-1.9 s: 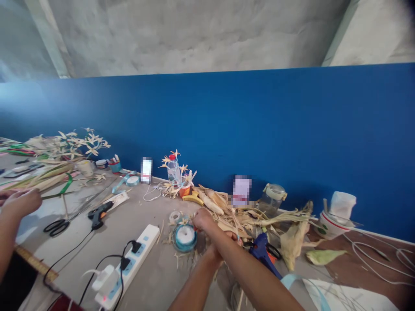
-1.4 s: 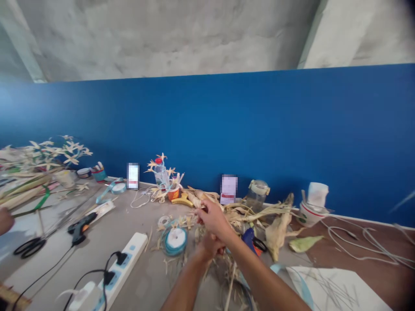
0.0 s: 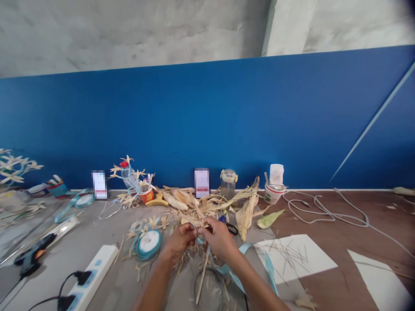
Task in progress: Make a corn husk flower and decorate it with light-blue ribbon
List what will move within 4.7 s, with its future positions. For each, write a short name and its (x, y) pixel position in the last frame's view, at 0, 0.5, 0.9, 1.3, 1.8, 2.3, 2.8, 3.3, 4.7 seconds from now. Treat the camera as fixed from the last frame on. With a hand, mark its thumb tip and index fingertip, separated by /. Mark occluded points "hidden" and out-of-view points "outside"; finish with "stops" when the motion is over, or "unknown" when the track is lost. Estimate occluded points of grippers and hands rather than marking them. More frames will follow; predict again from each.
blue hot glue gun: (222, 221) (222, 221) (222, 221) (222, 221) (220, 226) (219, 231) (217, 230) (226, 219) (252, 202)
light-blue ribbon strip: (231, 266) (231, 266) (240, 252) (242, 251) (230, 265) (232, 260) (233, 272) (215, 232) (260, 231)
right hand: (202, 230)/(200, 231) (202, 229)/(201, 231) (206, 226)/(204, 228) (206, 225)/(205, 226) (207, 218)/(208, 213) (221, 229)/(220, 231) (223, 241)/(223, 216) (226, 226)/(229, 212) (254, 199)/(240, 200)

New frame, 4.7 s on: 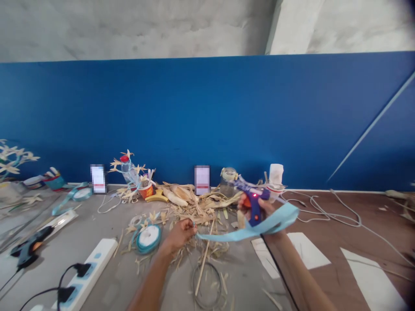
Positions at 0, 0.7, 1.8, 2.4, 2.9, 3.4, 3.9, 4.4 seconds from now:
blue hot glue gun: (253, 200) (216, 231) (216, 231) (215, 234) (214, 234) (215, 234) (215, 235) (223, 225)
light-blue ribbon strip: (259, 228) (240, 240) (239, 241) (237, 242) (236, 242) (236, 242) (236, 242) (237, 250)
left hand: (200, 229)/(194, 230) (196, 226)/(191, 228) (194, 225)/(190, 227) stops
right hand: (255, 197)/(241, 197) (215, 237)/(209, 223) (213, 240)/(208, 224) stops

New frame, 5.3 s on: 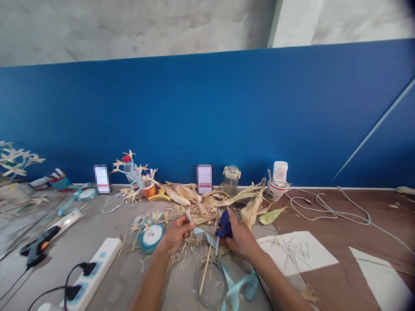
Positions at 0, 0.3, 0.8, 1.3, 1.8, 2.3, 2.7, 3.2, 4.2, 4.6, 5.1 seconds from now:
blue hot glue gun: (224, 226) (227, 229) (232, 223) stops
light-blue ribbon strip: (230, 281) (228, 273) (221, 274) (229, 277) (230, 278) (229, 279) (230, 278) (231, 279) (235, 291) (234, 284) (235, 287)
corn husk flower: (189, 215) (189, 218) (190, 220) (193, 222) (194, 222) (194, 222) (195, 222) (193, 220) stops
right hand: (229, 238)/(228, 209) (233, 227)/(226, 215) (197, 235)/(199, 237) (198, 234)/(206, 235) (200, 239)/(202, 239) (198, 241)/(201, 241) (201, 241)/(201, 240) stops

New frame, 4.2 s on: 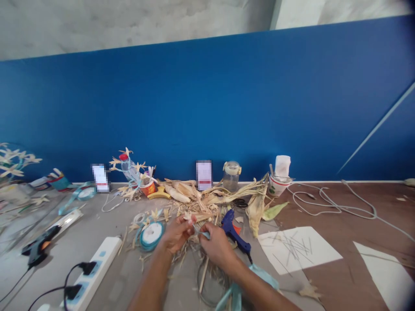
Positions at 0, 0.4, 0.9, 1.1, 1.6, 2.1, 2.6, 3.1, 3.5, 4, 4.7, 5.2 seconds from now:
light-blue ribbon strip: (235, 289) (234, 283) (235, 286) (235, 288) (236, 287) (236, 286) (235, 285) (237, 277) (234, 273) (226, 273) (232, 252) (243, 226)
corn husk flower: (191, 219) (190, 216) (190, 217) (190, 218) (190, 215) (191, 214) (190, 210) (192, 211) (192, 211) (194, 212) (190, 209) (188, 206)
right hand: (202, 236)/(199, 238) (201, 237)/(201, 237) (201, 236)/(201, 237) (202, 235)/(199, 238) (202, 230)/(200, 234) (201, 229)/(203, 232) (201, 232)/(201, 228) (204, 223)/(205, 231) (204, 226)/(206, 229) (206, 230)/(205, 221) (214, 226)/(213, 223) (265, 240)/(245, 223)

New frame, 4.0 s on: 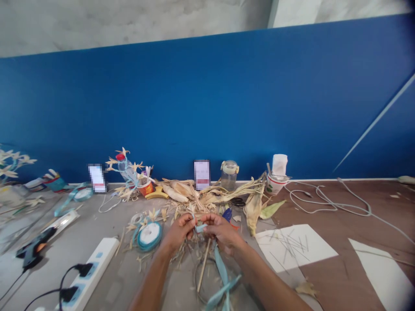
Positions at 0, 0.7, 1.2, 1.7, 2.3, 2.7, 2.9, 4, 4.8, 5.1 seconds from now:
light-blue ribbon strip: (223, 272) (229, 251) (240, 225) (242, 239) (214, 226) (211, 225) (207, 230) (212, 235) (243, 234) (244, 233)
corn husk flower: (192, 212) (188, 209) (186, 206) (192, 209) (185, 206) (182, 208) (183, 211) (191, 215) (194, 218) (195, 218)
left hand: (197, 219)/(196, 226) (192, 217)/(191, 222) (190, 215)/(189, 220) (194, 220)/(193, 224) (188, 216)/(186, 219) (185, 218)/(185, 221) (185, 222)/(185, 225) (195, 224)/(193, 228) stops
right hand: (203, 230)/(203, 221) (212, 226)/(211, 223) (261, 238)/(242, 222) (225, 211)/(221, 215) (219, 215)/(215, 216) (214, 213)/(208, 215) (209, 216)/(202, 219) (206, 214)/(207, 216) (199, 226)/(198, 230) (199, 227)/(199, 231)

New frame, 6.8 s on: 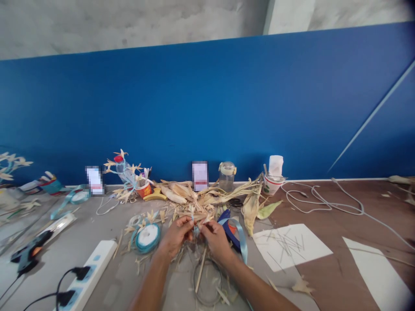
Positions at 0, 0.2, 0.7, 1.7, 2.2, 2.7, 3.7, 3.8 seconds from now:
light-blue ribbon strip: (242, 236) (243, 236) (242, 236) (242, 236) (211, 234) (217, 228) (200, 274) (203, 274)
corn husk flower: (193, 213) (193, 212) (193, 211) (192, 210) (189, 208) stops
left hand: (196, 221)/(196, 225) (198, 224)/(198, 223) (199, 227)/(199, 221) (197, 223)/(197, 219) (194, 220)/(193, 215) (193, 219)/(188, 213) stops
right hand: (200, 225)/(200, 230) (202, 223)/(203, 229) (202, 223)/(201, 227) (198, 224)/(198, 222) (209, 215)/(207, 212) (223, 225)/(219, 216) outside (230, 265)/(225, 262)

